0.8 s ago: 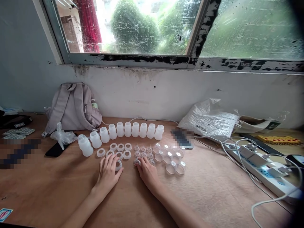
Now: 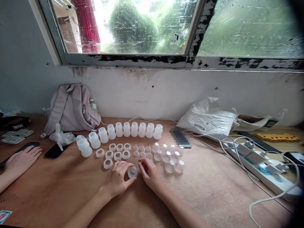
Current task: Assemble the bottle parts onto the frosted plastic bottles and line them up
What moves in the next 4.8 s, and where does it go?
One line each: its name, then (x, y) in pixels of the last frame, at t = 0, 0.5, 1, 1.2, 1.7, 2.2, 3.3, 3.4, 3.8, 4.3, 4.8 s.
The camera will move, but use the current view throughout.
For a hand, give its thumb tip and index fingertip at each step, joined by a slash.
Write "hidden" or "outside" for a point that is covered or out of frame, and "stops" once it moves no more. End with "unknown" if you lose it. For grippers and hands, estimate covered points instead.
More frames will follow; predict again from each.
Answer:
white plastic screw ring: (133, 172) (133, 175) (141, 161) (140, 164) (141, 160) (141, 161) (139, 163) (139, 163) (138, 164) (141, 160) (144, 163)
clear silicone nipple: (133, 171) (133, 174) (142, 161) (141, 163) (141, 160) (141, 161) (140, 162) (139, 163) (139, 164) (141, 160) (145, 161)
left hand: (134, 178)/(134, 167) (134, 171)/(134, 170) (139, 157)/(141, 156) (140, 162)/(141, 162) (140, 161)/(140, 159) (139, 162)/(143, 157) (138, 160)/(140, 161) (138, 160)/(140, 161) (137, 161)/(139, 163) (138, 159)/(142, 156) (141, 167)/(144, 160)
right hand: (141, 164)/(138, 164) (142, 166)/(137, 164) (144, 159)/(144, 160) (142, 160)/(141, 161) (142, 158)/(143, 160) (141, 159)/(143, 160) (141, 159)/(139, 162) (141, 160)/(139, 162) (139, 160)/(140, 165) (141, 160)/(141, 160) (145, 163)/(146, 164)

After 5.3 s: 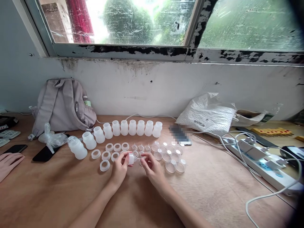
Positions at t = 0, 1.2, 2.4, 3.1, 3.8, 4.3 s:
frosted plastic bottle: (89, 141) (128, 162) (130, 166) (129, 172) (131, 171) (132, 176)
white plastic screw ring: (131, 159) (144, 153) (141, 161) (141, 164) (141, 163) (142, 162)
clear silicone nipple: (136, 159) (149, 153) (146, 159) (146, 163) (146, 162) (146, 158)
left hand: (130, 156)/(133, 153) (127, 161)/(130, 159) (133, 171)/(132, 159) (133, 172)/(134, 163) (136, 173)/(136, 164) (138, 176)/(140, 170)
right hand: (141, 160)/(140, 158) (152, 154)/(152, 155) (148, 156)/(146, 158) (147, 160)/(145, 159) (142, 166)/(141, 159) (144, 166)/(141, 155)

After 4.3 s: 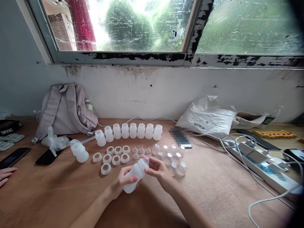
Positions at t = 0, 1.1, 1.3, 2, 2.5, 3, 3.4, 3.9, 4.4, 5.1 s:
frosted plastic bottle: (133, 179) (132, 169) (131, 168) (131, 168) (131, 169) (134, 173) (139, 172) (139, 179) (95, 142) (90, 146)
white plastic screw ring: (143, 165) (140, 161) (140, 161) (142, 161) (142, 162) (143, 165) (143, 164) (139, 169) (90, 133) (87, 139)
clear silicone nipple: (147, 161) (144, 158) (143, 157) (147, 157) (147, 159) (147, 161) (145, 161) (140, 165) (89, 130) (86, 136)
clear dome cap: hidden (161, 157) (160, 156) (149, 156) (148, 158) (147, 161) (145, 162) (140, 166) (89, 130) (86, 136)
left hand: (139, 179)/(141, 173) (138, 174)/(133, 161) (137, 173)/(134, 161) (136, 173)/(133, 161) (137, 174)/(134, 162) (137, 177)/(134, 166) (139, 177)/(137, 158) (140, 172)/(140, 159) (91, 131)/(86, 127) (87, 137)/(84, 132)
right hand: (145, 169)/(142, 159) (157, 154)/(159, 150) (158, 156)/(162, 152) (154, 158)/(153, 150) (151, 160)/(149, 153) (150, 164)/(149, 156) (147, 170)/(149, 156) (146, 173)/(145, 161) (146, 171)/(145, 160) (146, 169)/(145, 159)

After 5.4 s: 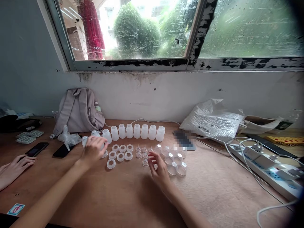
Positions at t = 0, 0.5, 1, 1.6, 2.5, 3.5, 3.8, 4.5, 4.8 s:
white plastic screw ring: (111, 164) (114, 161) (137, 160) (140, 167) (140, 165) (141, 162) (142, 164) (139, 164) (139, 164)
clear silicone nipple: (145, 163) (145, 163) (140, 168) (140, 167) (140, 165) stops
left hand: (107, 145)/(107, 143) (115, 164)/(115, 164) (137, 165)/(139, 155) (141, 173)/(143, 165) (139, 162)/(140, 162) (141, 164)/(141, 161) (141, 167)/(143, 162) (138, 163)/(140, 160) (138, 161)/(139, 163)
right hand: (150, 160)/(149, 153) (146, 164)/(145, 161) (145, 164)/(144, 161) (146, 163)/(144, 161) (142, 162)/(144, 165) (141, 161)/(143, 162) (143, 164)/(146, 164) (142, 162)/(144, 164) (143, 160)/(142, 166)

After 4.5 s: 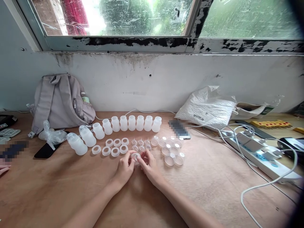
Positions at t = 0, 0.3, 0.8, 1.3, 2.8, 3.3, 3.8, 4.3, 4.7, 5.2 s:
frosted plastic bottle: (99, 131) (99, 131) (99, 131) (99, 131) (136, 155) (133, 157) (132, 159) (133, 160) (137, 165) (135, 167)
white plastic screw ring: (136, 158) (136, 159) (133, 158) (132, 159) (145, 147) (144, 151) stops
clear silicone nipple: (137, 158) (138, 159) (137, 159) (136, 159) (149, 147) (149, 150) stops
left hand: (134, 158)/(137, 154) (135, 155)/(136, 157) (133, 153)/(135, 157) (129, 150)/(132, 155) (141, 161)/(135, 148) (135, 162)/(135, 149) (135, 162)/(136, 149) (138, 164)/(139, 152) (140, 159)/(144, 156) (140, 160)/(144, 165)
right hand: (139, 157)/(141, 158) (140, 154)/(139, 161) (138, 156)/(137, 160) (139, 158)/(140, 163) (152, 148)/(152, 149) (153, 148)/(152, 149) (150, 150)/(150, 152) (149, 152)/(147, 146) (147, 154)/(143, 147) (148, 154)/(142, 146)

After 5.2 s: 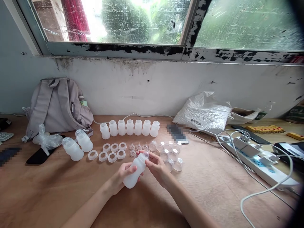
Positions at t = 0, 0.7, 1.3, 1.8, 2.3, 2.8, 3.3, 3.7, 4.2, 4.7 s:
frosted plastic bottle: (133, 174) (135, 163) (134, 166) (133, 168) (132, 168) (131, 169) (135, 167) (134, 173) (99, 141) (94, 136)
white plastic screw ring: (142, 159) (141, 156) (140, 154) (143, 158) (143, 158) (141, 159) (143, 158) (137, 166) (97, 131) (91, 128)
clear silicone nipple: (146, 155) (144, 152) (142, 150) (147, 154) (147, 154) (146, 155) (146, 155) (138, 163) (96, 127) (90, 125)
clear dome cap: (169, 165) (169, 165) (169, 166) (157, 147) (148, 154) (145, 155) (146, 155) (138, 164) (95, 127) (89, 125)
left hand: (138, 166)/(142, 171) (140, 168)/(137, 155) (136, 165)/(134, 155) (135, 165)/(138, 157) (136, 166)/(137, 157) (136, 166)/(136, 159) (139, 171)/(138, 157) (143, 172)/(143, 155) (101, 128)/(98, 124) (97, 126)/(92, 123)
right hand: (146, 160)/(140, 152) (144, 158)/(143, 151) (165, 157)/(168, 157) (165, 146)/(160, 141) (153, 151)/(149, 147) (150, 153)/(147, 150) (151, 155)/(148, 146) (145, 167)/(140, 158) (149, 159)/(145, 153) (146, 160)/(142, 155)

